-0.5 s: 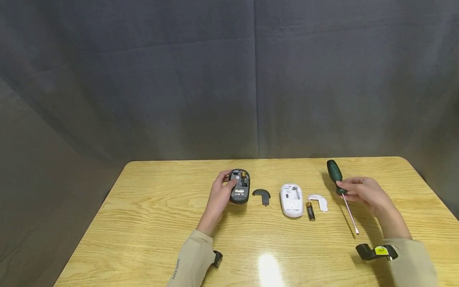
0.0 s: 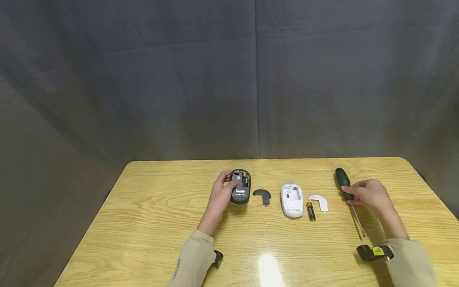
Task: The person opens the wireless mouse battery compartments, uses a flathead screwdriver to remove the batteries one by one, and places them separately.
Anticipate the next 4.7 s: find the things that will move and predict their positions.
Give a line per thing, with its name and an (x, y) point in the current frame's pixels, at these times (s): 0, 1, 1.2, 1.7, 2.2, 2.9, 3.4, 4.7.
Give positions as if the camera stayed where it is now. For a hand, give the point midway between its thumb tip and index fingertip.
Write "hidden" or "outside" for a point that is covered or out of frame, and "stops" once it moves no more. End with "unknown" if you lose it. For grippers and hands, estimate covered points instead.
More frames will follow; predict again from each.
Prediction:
black and gold AA battery: (245, 179) (245, 179) (245, 179) (245, 179) (245, 179) (245, 177) (244, 178) (255, 190)
right hand: (340, 189) (326, 164) (316, 163) (287, 164) (256, 166) (241, 171) (241, 172) (253, 181)

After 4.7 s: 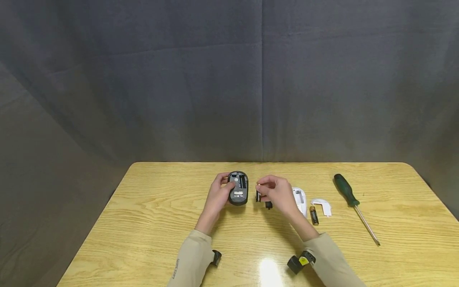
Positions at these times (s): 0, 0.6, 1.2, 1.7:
black and gold AA battery: (258, 193) (257, 206) stops
right hand: (257, 183) (255, 197) (254, 199) (253, 200)

